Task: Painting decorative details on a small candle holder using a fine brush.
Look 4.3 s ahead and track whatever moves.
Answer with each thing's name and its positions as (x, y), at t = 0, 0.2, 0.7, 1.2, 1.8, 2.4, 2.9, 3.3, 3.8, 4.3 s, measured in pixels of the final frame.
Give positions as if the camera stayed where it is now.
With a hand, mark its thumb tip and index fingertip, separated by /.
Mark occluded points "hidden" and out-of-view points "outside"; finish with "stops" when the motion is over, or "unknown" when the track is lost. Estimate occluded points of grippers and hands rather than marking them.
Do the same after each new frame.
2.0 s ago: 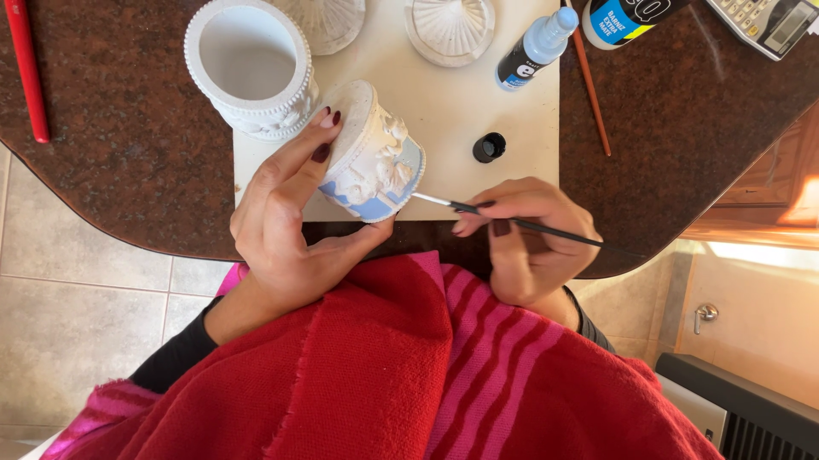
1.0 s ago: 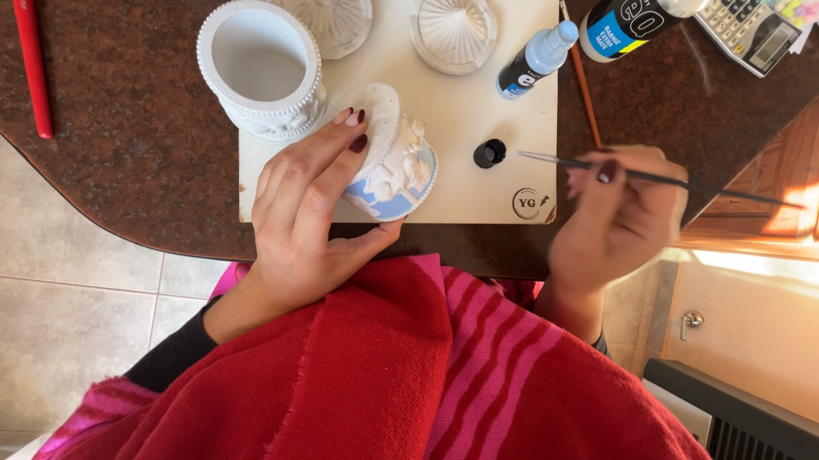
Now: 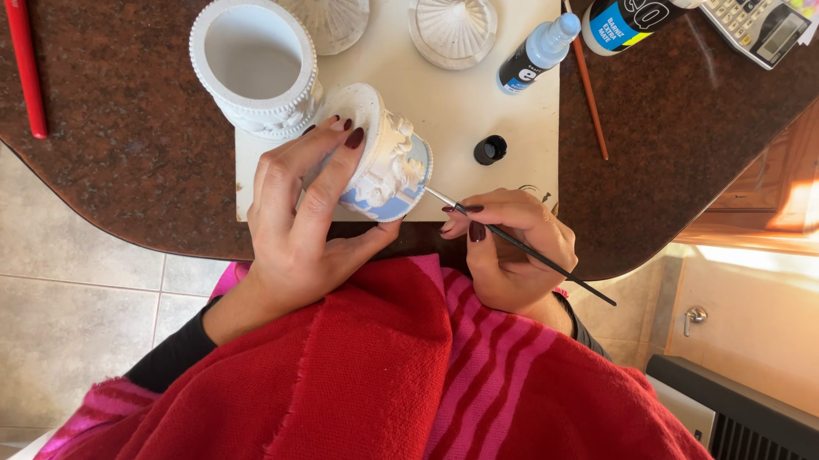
fine black paintbrush: (518, 244) (518, 244) (514, 247) (521, 238) (516, 240) (519, 243) (523, 238) (526, 235) (618, 187) (576, 154)
right hand: (479, 216)/(475, 208) (476, 216)/(474, 209) (477, 218)/(472, 211) (477, 214)/(475, 205) (478, 215)/(477, 207) (479, 216)/(478, 208) (481, 213)/(482, 204) (485, 210)/(487, 199) (578, 164)/(577, 158) (522, 152)/(517, 148)

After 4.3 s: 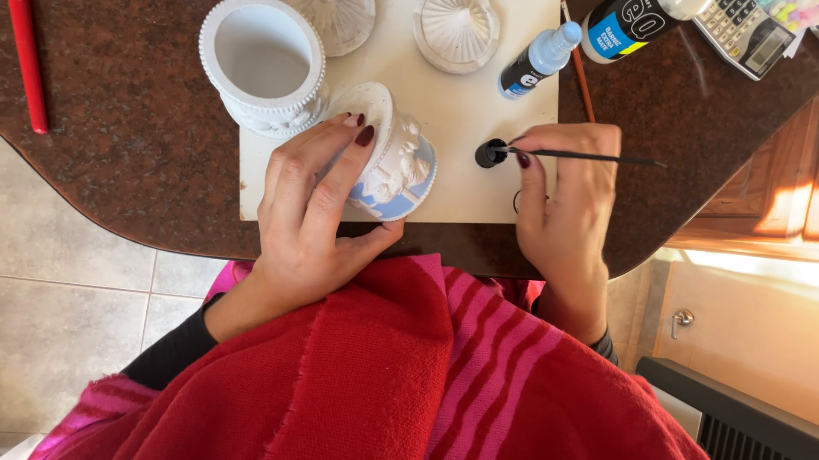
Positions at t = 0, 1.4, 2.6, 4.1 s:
fine black paintbrush: (578, 156) (515, 275) (514, 277) (507, 264)
left hand: (389, 202)/(364, 142) (396, 222)/(397, 158) (398, 222)/(400, 158) (393, 202)/(388, 144)
right hand: (526, 154)/(522, 149) (475, 236)/(486, 238) (471, 236)/(486, 240) (469, 231)/(465, 227)

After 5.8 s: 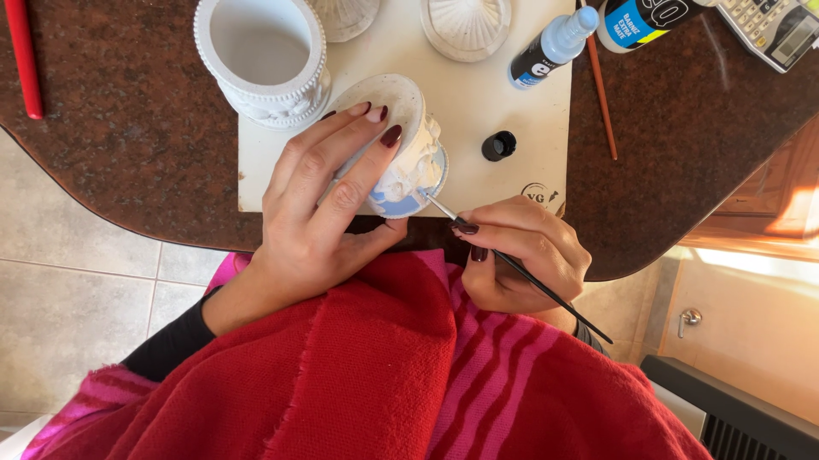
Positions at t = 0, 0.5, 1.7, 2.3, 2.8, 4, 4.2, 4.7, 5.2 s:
fine black paintbrush: (517, 267) (519, 265) (506, 271) (505, 271) (507, 271) (512, 274) (517, 273) (512, 207) (533, 199)
left hand: (395, 196)/(393, 137) (394, 197)/(392, 137) (396, 205)/(391, 138) (396, 199)/(391, 138) (396, 201)/(391, 137) (394, 200)/(387, 136) (394, 200)/(387, 136) (384, 205)/(373, 137) (385, 212)/(385, 148)
right hand: (478, 227)/(475, 225) (481, 226)/(477, 224) (469, 230)/(463, 225) (471, 231)/(467, 228) (470, 230)/(467, 227) (474, 235)/(470, 230) (474, 237)/(473, 230) (515, 212)/(494, 204) (493, 210)/(470, 201)

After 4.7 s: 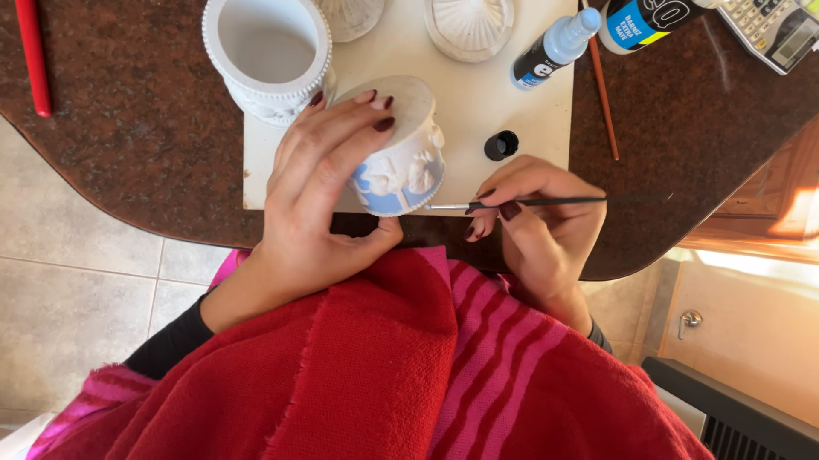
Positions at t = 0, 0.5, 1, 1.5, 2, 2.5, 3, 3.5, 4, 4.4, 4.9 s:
small white and blue embossed candle holder: (393, 144) (394, 152) (394, 151) (393, 151) (394, 152) (419, 206) (411, 208) (397, 159) (394, 157) (382, 147) (379, 141)
fine black paintbrush: (516, 203) (537, 195) (536, 198) (539, 200) (551, 203) (531, 193) (516, 173) (566, 125) (574, 121) (571, 186) (485, 251)
left hand: (389, 200)/(383, 131) (390, 207)/(394, 141) (389, 206)/(393, 142) (390, 206)/(395, 140) (390, 205)/(391, 141) (382, 256)/(385, 147) (386, 258)/(388, 164) (400, 203)/(386, 140) (400, 200)/(385, 128) (400, 196)/(369, 127) (405, 192)/(368, 123)
right hand: (518, 208)/(499, 200) (497, 207)/(475, 197) (496, 209)/(474, 199) (497, 208)/(475, 201) (511, 209)/(488, 204) (462, 280)/(528, 115) (442, 235)/(474, 134) (576, 120)/(558, 124) (532, 124)/(520, 124) (570, 181)/(571, 170) (446, 194)/(454, 205)

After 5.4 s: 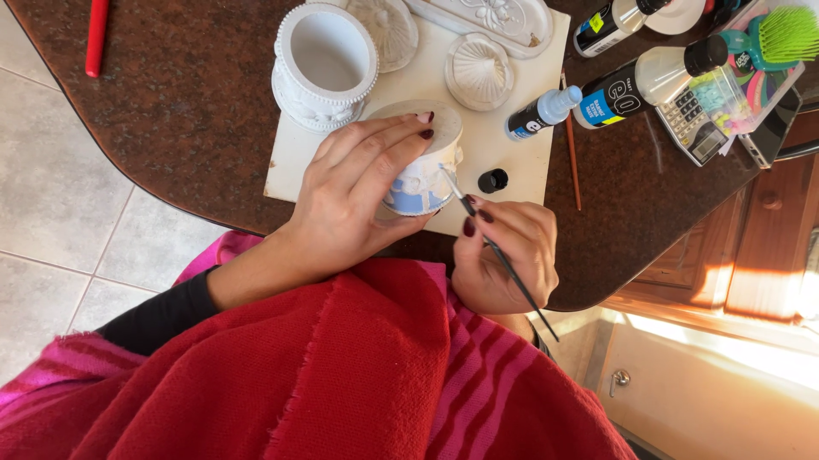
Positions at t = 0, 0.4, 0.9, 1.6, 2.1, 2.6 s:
right hand: (468, 209)/(479, 214) (488, 218)/(500, 219) (480, 219)/(493, 223) (466, 214)/(479, 223) stops

